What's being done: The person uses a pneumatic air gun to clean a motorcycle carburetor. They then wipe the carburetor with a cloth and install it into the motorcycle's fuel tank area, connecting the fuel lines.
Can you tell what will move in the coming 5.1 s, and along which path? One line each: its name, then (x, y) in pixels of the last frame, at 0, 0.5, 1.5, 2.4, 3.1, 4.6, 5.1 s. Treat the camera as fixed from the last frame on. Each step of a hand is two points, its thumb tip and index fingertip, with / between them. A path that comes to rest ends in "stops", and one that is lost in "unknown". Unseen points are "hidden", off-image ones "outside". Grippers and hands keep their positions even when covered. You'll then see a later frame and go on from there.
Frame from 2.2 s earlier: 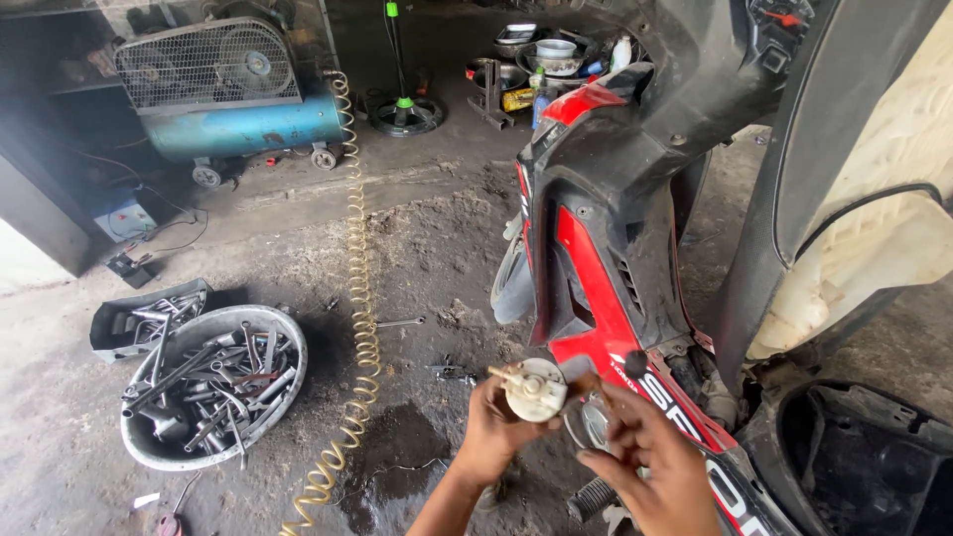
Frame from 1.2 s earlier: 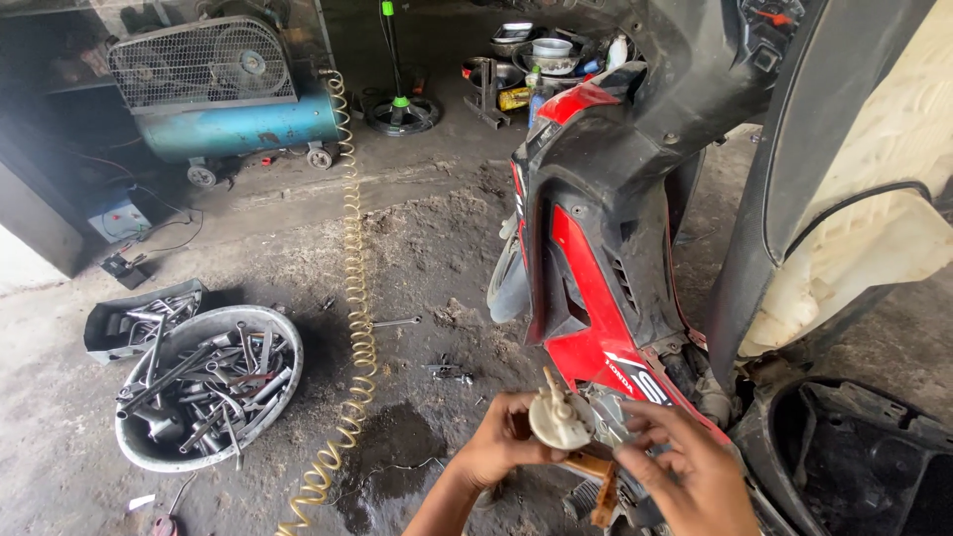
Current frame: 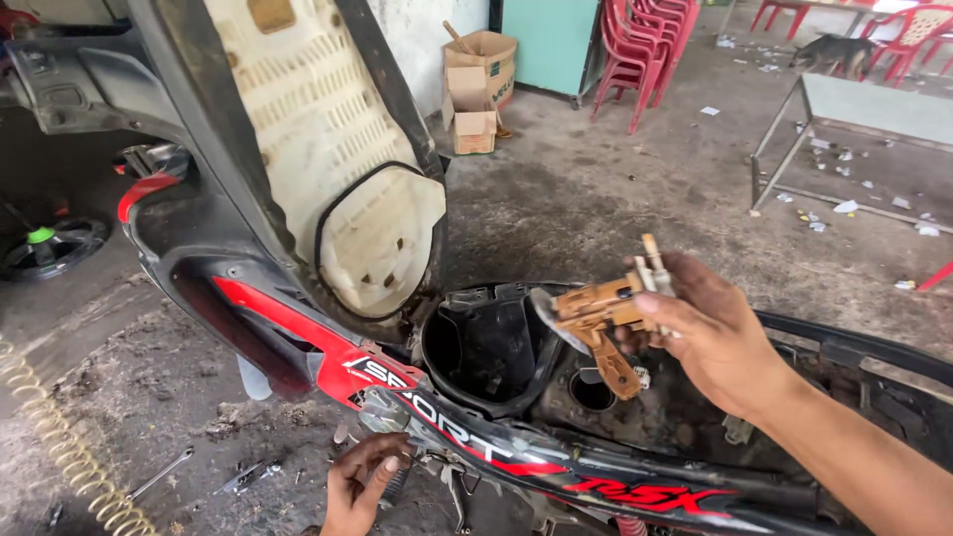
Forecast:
orange and white fuel pump assembly: (608, 308) (621, 323) (636, 320) (768, 245) (758, 238) (719, 254) (706, 270)
left hand: (395, 462)/(402, 440) (480, 395)/(489, 385) (550, 385)/(567, 375) (589, 401)/(593, 404) (592, 396)/(587, 403) unknown
right hand: (647, 309)/(632, 267) (649, 320)/(644, 312) (675, 313)/(657, 303) (822, 238)/(799, 224) (805, 233)/(801, 230) (767, 242)/(755, 237) (750, 254)/(735, 257)

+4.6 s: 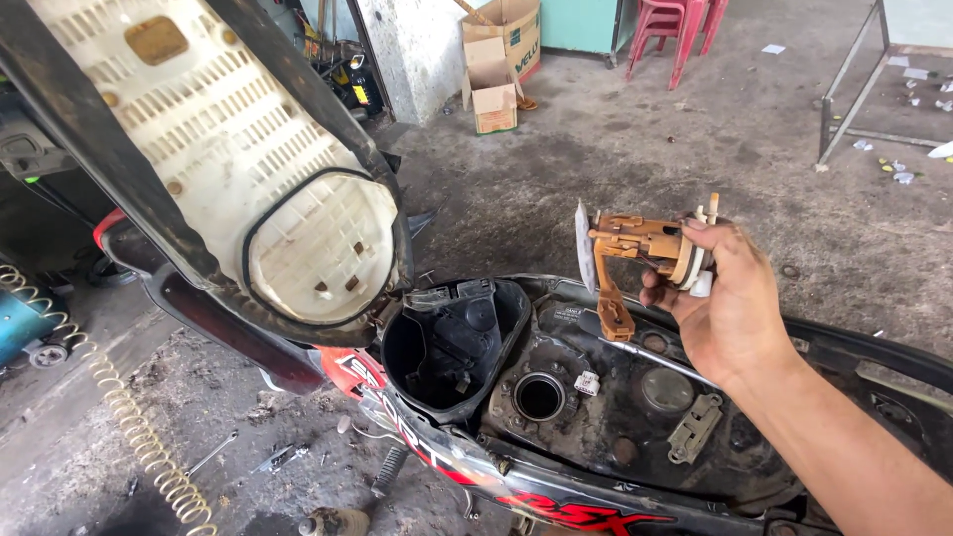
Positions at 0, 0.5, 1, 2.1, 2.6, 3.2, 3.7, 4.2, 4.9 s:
orange and white fuel pump assembly: (645, 249) (634, 267) (631, 274) (576, 323) (556, 323) (572, 326) (563, 334) (538, 350) (545, 407)
right hand: (697, 234)/(689, 227) (683, 248)/(669, 250) (682, 256)/(658, 258) (627, 304)/(590, 298) (594, 304)/(568, 290) (610, 307)/(591, 293) (588, 312)/(584, 305) (547, 368)/(560, 325) (587, 436)/(576, 385)

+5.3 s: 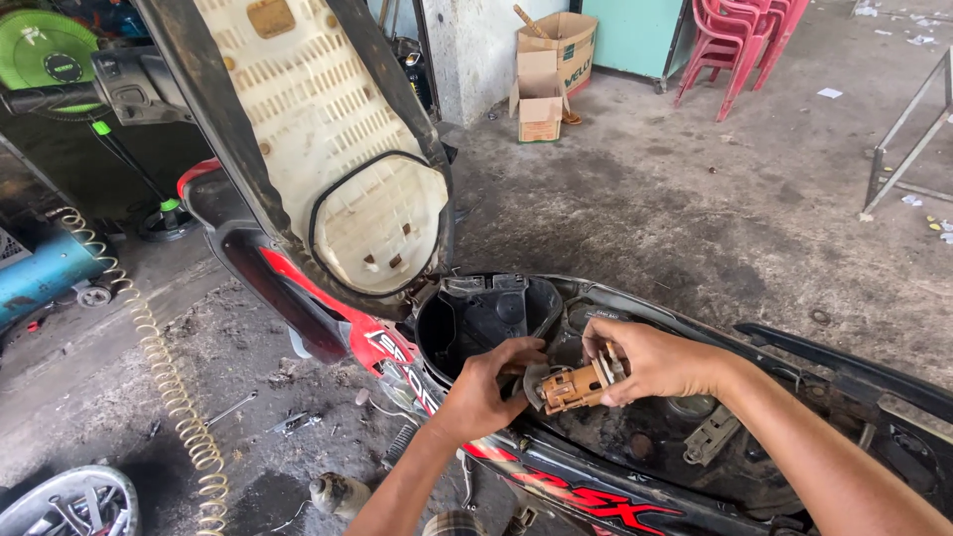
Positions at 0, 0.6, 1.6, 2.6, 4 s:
orange and white fuel pump assembly: (575, 387) (590, 384) (576, 370) (567, 368) (553, 383)
left hand: (527, 397)/(542, 345) (537, 391)/(556, 353) (547, 391)/(546, 366) (543, 382)/(549, 361) (504, 363)/(508, 358)
right hand: (610, 404)/(598, 363) (607, 369)/(581, 337) (585, 359)/(579, 317) (570, 361)/(571, 317) (553, 411)/(544, 356)

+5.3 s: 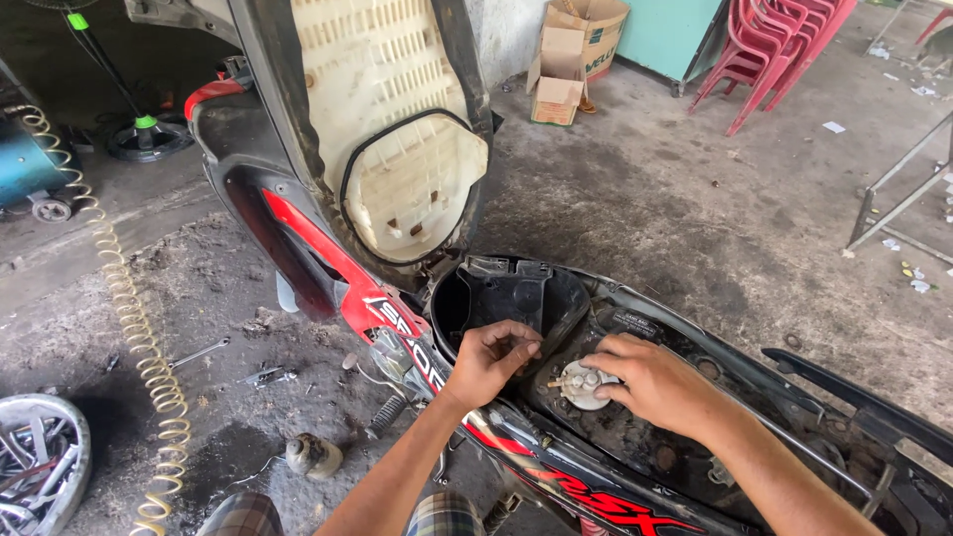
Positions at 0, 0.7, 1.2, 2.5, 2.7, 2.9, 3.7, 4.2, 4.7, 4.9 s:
orange and white fuel pump assembly: (584, 386) (587, 385) (584, 383) (588, 375) (586, 377) (583, 378) (586, 377) (596, 377) stops
left hand: (533, 350)/(538, 345) (566, 383)/(557, 384) (551, 386)/(553, 380) (546, 368)/(548, 361) (547, 366)/(549, 358) (547, 360)/(550, 356) (553, 364)/(555, 362) (559, 377)/(572, 377) (565, 394)/(562, 396) (567, 395)/(566, 397)
right hand: (602, 395)/(588, 366) (601, 395)/(604, 384) (600, 392)/(587, 372) (605, 371)/(606, 359) (603, 373)/(604, 362) (603, 371)/(601, 362) (601, 378)/(592, 352) (602, 404)/(590, 351) (604, 395)/(597, 342) (602, 393)/(597, 342)

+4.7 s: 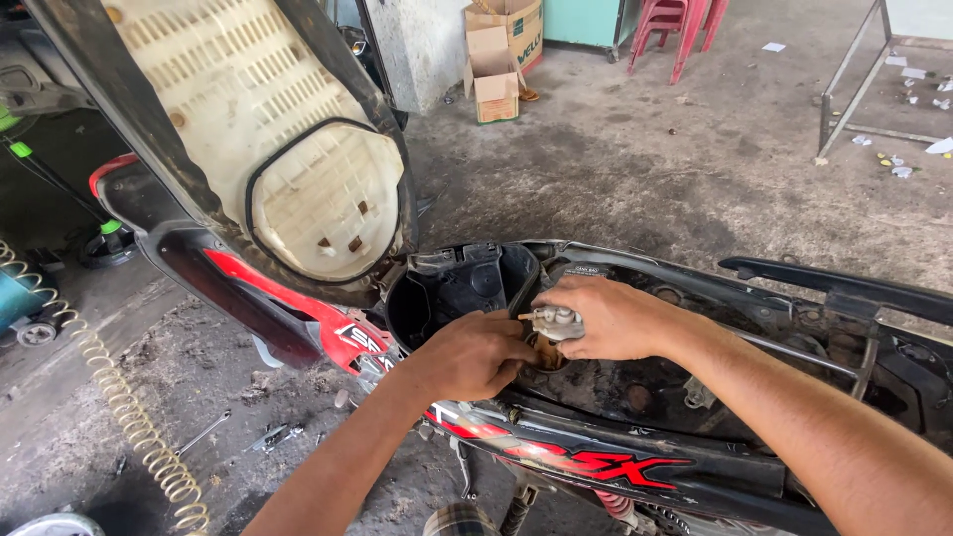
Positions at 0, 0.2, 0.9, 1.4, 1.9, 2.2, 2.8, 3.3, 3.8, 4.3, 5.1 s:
left hand: (524, 361)/(523, 365) (529, 363)/(530, 366) (532, 356)/(540, 352) (515, 362)/(531, 363) (519, 374)/(529, 371) (519, 362)/(532, 367) (537, 360)/(539, 357) (529, 346)/(531, 344) (537, 370)/(540, 351) (531, 355)/(522, 338) (541, 348)/(502, 297)
right hand: (560, 350)/(544, 300) (557, 349)/(544, 300) (550, 340)/(543, 301) (551, 339)/(543, 300) (548, 336)/(537, 290) (551, 338)/(540, 292) (555, 336)/(539, 293) (545, 334)/(536, 298) (554, 345)/(546, 307) (557, 343)/(552, 305) (559, 355)/(553, 311)

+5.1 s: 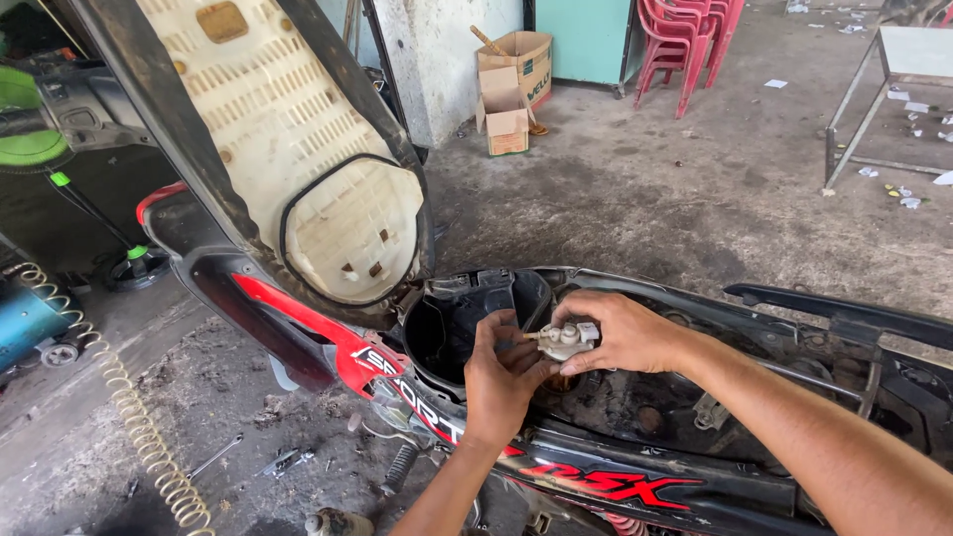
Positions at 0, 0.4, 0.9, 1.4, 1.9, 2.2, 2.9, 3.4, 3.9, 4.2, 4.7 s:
left hand: (552, 367)/(514, 318) (568, 363)/(524, 292) (568, 363)/(548, 295) (562, 357)/(550, 340) (561, 352)/(542, 340) (559, 348)/(543, 338) (561, 353)/(544, 338) (567, 357)/(542, 344) (565, 367)/(546, 342) (550, 381)/(555, 303) (550, 377)/(560, 322)
right hand: (569, 374)/(563, 332) (560, 377)/(553, 332) (552, 341)/(545, 320) (567, 301)/(564, 309) (589, 353)/(583, 342) (582, 356)/(581, 337) (589, 336)/(588, 342) (595, 314)/(588, 333) (578, 311)/(578, 336) (569, 324)/(572, 341) (568, 336)/(570, 333)

